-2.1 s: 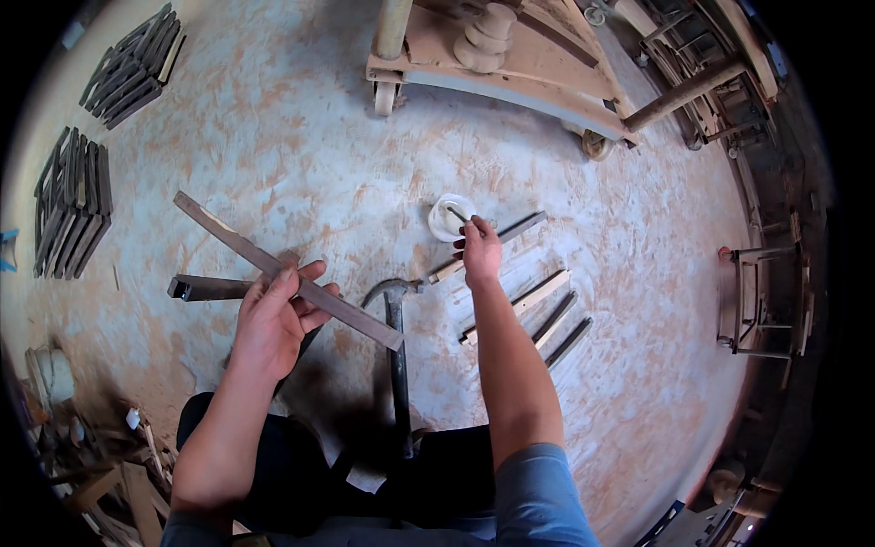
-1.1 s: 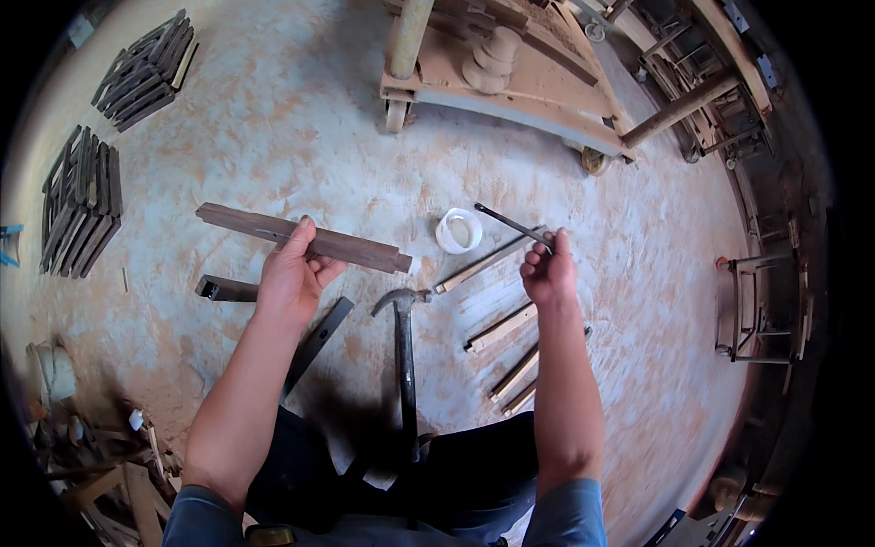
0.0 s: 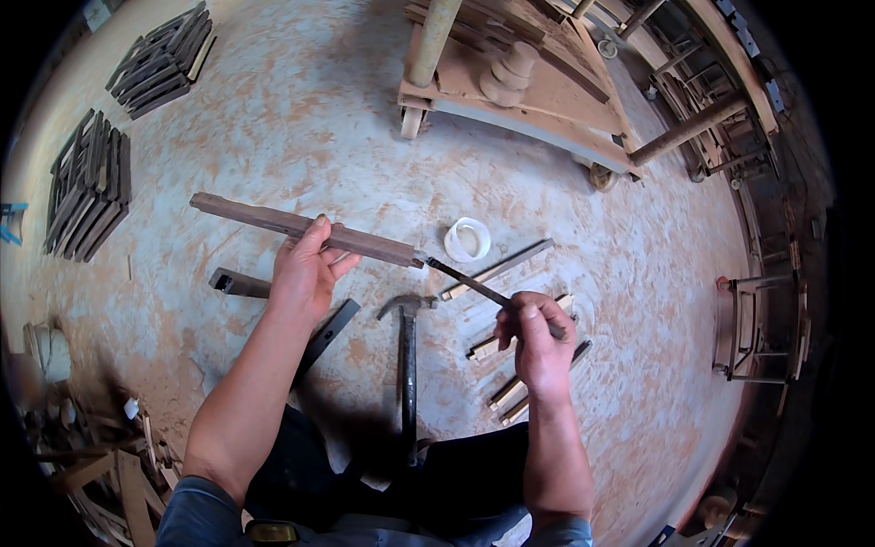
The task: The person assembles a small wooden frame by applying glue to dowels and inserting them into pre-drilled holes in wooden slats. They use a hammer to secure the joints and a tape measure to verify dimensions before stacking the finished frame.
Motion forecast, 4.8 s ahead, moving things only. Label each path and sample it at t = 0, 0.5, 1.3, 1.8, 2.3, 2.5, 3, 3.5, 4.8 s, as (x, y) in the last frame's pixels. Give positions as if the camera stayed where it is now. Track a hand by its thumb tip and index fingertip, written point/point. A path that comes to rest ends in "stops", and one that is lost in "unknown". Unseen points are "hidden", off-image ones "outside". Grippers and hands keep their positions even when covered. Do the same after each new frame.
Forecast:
wooden slat with tenon ends: (308, 230) (305, 231) (302, 235) (296, 248) (297, 284) (300, 273) (368, 302) (361, 302) (358, 304)
thin dark glue brush: (492, 295) (505, 297) (500, 305) (522, 301) (519, 304) (524, 296) (553, 295) (527, 300) (513, 298)
left hand: (322, 219)/(328, 219) (329, 237)/(329, 220) (334, 265)/(333, 221) (339, 281)/(333, 245) (365, 304)/(353, 288) (361, 309)/(362, 290) (352, 321)/(355, 301) (342, 322)/(350, 303) (351, 323)/(347, 291)
right hand: (527, 301)/(511, 301) (539, 304)/(522, 303) (525, 308)/(508, 305) (550, 300)/(530, 305) (546, 298)/(526, 307) (557, 294)/(539, 298) (585, 310)/(568, 305) (541, 311)/(532, 310) (521, 307)/(518, 301)

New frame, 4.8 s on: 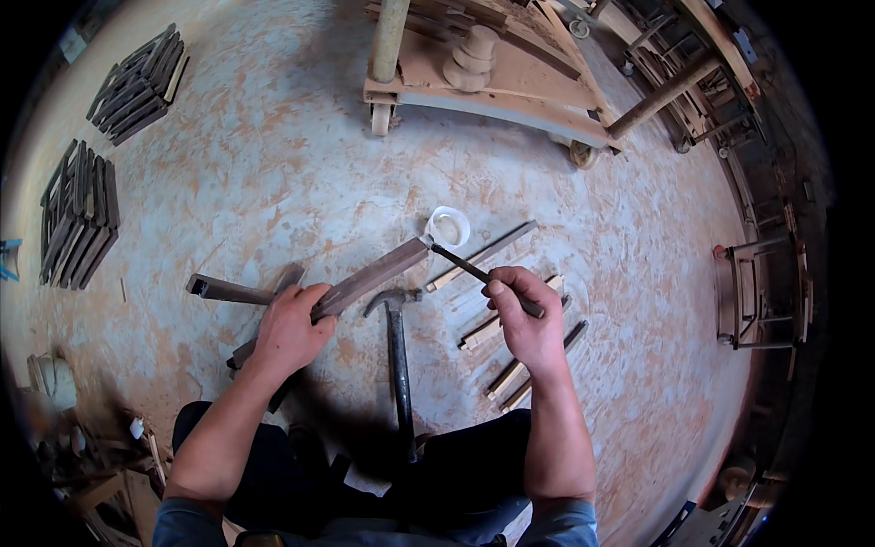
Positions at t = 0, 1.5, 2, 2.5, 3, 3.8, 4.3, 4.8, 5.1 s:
wooden slat with tenon ends: (335, 301) (335, 306) (333, 307) (348, 301) (208, 280) (178, 350) (185, 351) (205, 362) (209, 369)
thin dark glue brush: (485, 278) (486, 272) (479, 267) (470, 243) (452, 247) stops
claw hammer: (401, 366) (401, 366) (401, 366) (401, 366) (401, 366) (411, 363) (408, 363) (410, 362) (385, 350)
left hand: (329, 320)/(323, 288) (330, 324)/(324, 293) (331, 326)/(322, 299) (343, 321)/(334, 292) (226, 303)/(235, 239) (197, 352)/(186, 335) (200, 351)/(190, 336) (226, 361)/(213, 346) (234, 365)/(220, 352)
right hand: (495, 286)/(492, 280) (501, 270)/(494, 272) (494, 264)/(487, 266) (477, 236)/(474, 238) (482, 276)/(483, 287) (407, 364)/(422, 367) (404, 364)/(421, 367) (410, 362)/(426, 365) (397, 349)/(405, 355)

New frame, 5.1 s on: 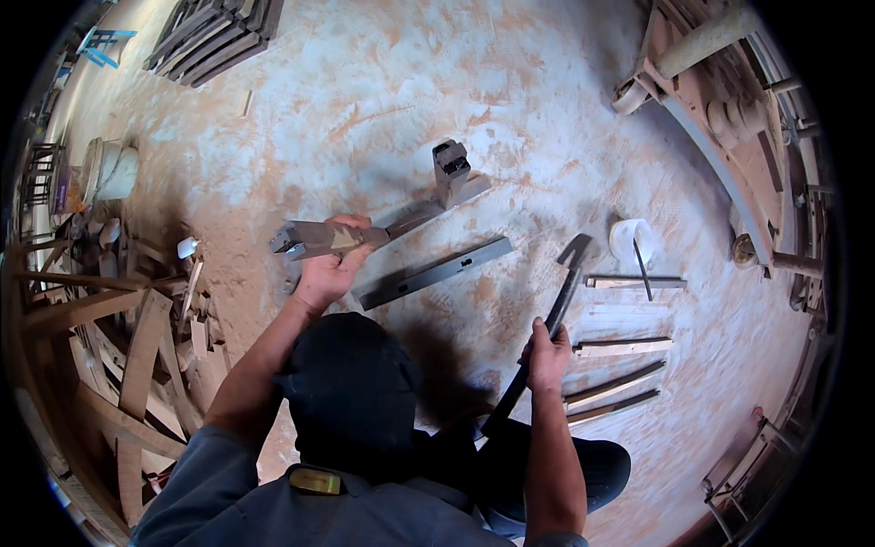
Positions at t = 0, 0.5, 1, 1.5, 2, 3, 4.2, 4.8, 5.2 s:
wooden slat with tenon ends: (335, 239) (328, 233) hidden hidden hidden (369, 257) (338, 276) (358, 280) (354, 274)
claw hammer: (548, 328) (387, 434) (122, 484) (243, 435) (198, 442) (639, 408) (672, 426) (631, 382) (634, 391)
wooden slat with tenon ends: (451, 174) (451, 174) (451, 174) (451, 174) (451, 174) (465, 193) (467, 231) (469, 239) (464, 230)
curved brown wooden rail: (413, 219) (413, 219) (413, 219) (413, 219) (413, 219) (418, 218) (359, 146) (384, 176) (379, 173)
left hand: (370, 249)/(362, 227) (368, 250)/(371, 238) (371, 247)/(369, 231) (377, 249)/(375, 229) (376, 255)/(374, 235) (377, 227)/(388, 242) (360, 253)/(342, 244) (380, 263)/(365, 255) (375, 260)/(359, 253)
right hand: (538, 323)/(539, 332) (469, 376)/(484, 302) (393, 363)/(431, 313) (407, 349)/(452, 317) (407, 355)/(455, 321) (641, 386)/(626, 391) (663, 347)/(634, 337) (668, 332)/(634, 323) unknown

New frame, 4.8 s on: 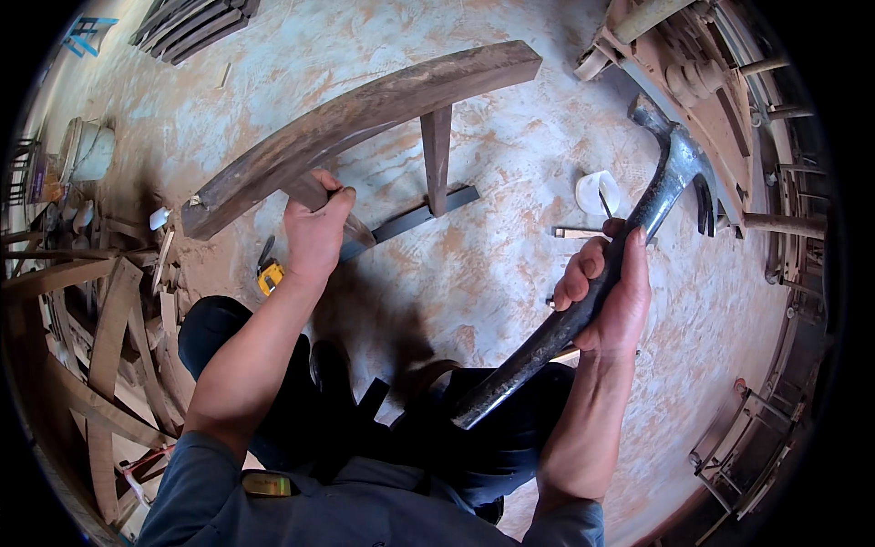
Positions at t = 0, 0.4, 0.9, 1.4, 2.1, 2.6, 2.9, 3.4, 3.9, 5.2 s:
claw hammer: (615, 253) (620, 252) (627, 251) (615, 285) (591, 298) (583, 288) (552, 365) (429, 289) (433, 297) (378, 352)
wooden slat with tenon ends: (436, 161) (430, 157) (437, 170) (444, 204) (449, 211) (456, 219) (447, 202) (448, 207) hidden hidden
curved brown wooden rail: (355, 116) (351, 114) (367, 142) (393, 196) (390, 209) (388, 216) (390, 190) (400, 194) (405, 201) (415, 192)
left hand: (350, 192)/(335, 184) (345, 191)/(329, 184) (347, 206)/(339, 203) (359, 229)/(353, 220) (370, 236)/(358, 222) (296, 350)/(246, 264) (298, 277)/(259, 250) (304, 287)/(264, 251) (300, 295)/(265, 256) (299, 295)/(262, 257)

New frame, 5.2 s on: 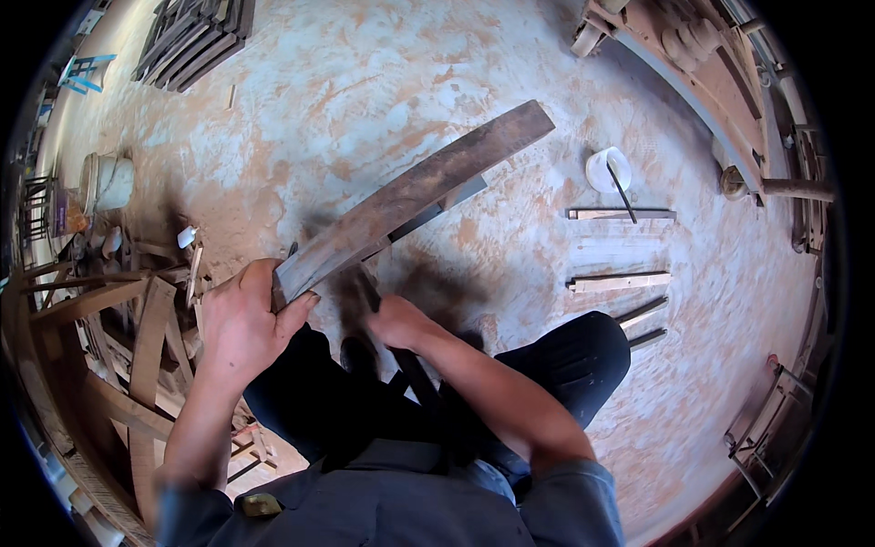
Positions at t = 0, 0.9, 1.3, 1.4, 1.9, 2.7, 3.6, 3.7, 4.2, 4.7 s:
claw hammer: (399, 345) (392, 337) (409, 342) (452, 374) (541, 359) (481, 319) (595, 261) (615, 269) (589, 269) (479, 310)
curved brown wooden rail: (403, 196) (407, 199) (408, 199) (406, 206) (381, 223) (406, 204) (408, 209) (402, 211) (411, 219) (426, 201)
left hand: (312, 298)/(276, 267) (313, 299)/(276, 267) (315, 297)/(280, 267) (318, 297)/(288, 264) (326, 292)/(290, 278) (334, 291)/(301, 271) (334, 288)/(299, 274) (331, 291)/(297, 275) (338, 291)/(303, 272) (341, 288)/(305, 270)
right hand: (369, 317)/(384, 318) (365, 296)/(384, 297) (378, 320)/(395, 322) (416, 364)/(430, 351) (477, 382)/(494, 324) (468, 349)/(499, 314) (580, 288)/(607, 267) (578, 298)/(604, 273) (571, 293)/(602, 281) (467, 339)/(507, 313)

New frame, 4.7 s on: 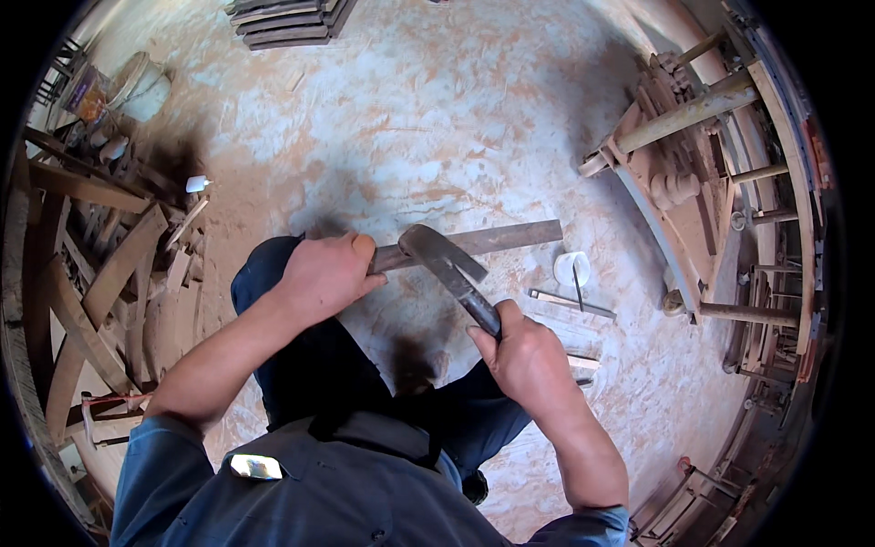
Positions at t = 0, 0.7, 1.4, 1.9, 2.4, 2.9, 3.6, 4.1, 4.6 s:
wooden slat with tenon ends: hidden hidden hidden hidden hidden hidden hidden (416, 312) (408, 271)
claw hammer: (488, 319) (562, 315) (547, 319) (492, 318) (566, 313) (526, 319) (562, 337) (550, 418) (536, 391)
wooden slat with tenon ends: hidden hidden hidden hidden hidden hidden hidden (485, 290) (470, 252)
curved brown wooden rail: (462, 243) (452, 241) (447, 246) (465, 243) (459, 245) (447, 241) (458, 265) (481, 354) (468, 273)
dark wooden rail with mortises: (445, 259) (445, 259) (445, 259) (445, 259) (445, 259) (445, 259) (435, 259) (428, 258) (425, 259)
left hand: (376, 282)/(354, 257) (370, 281)/(352, 253) (372, 276)/(352, 255) (378, 275)/(358, 250) (382, 277)/(363, 252) (379, 273)/(361, 246) (385, 302)/(372, 270) (409, 395)/(407, 362) (386, 317)/(378, 283)
right hand: (477, 334)/(504, 325) (536, 325)/(558, 315) (522, 329)/(548, 324) (481, 333)/(507, 324) (551, 320)/(570, 320) (510, 331)/(536, 323) (547, 343)/(564, 347) (528, 418)/(538, 424) (509, 393)/(525, 377)

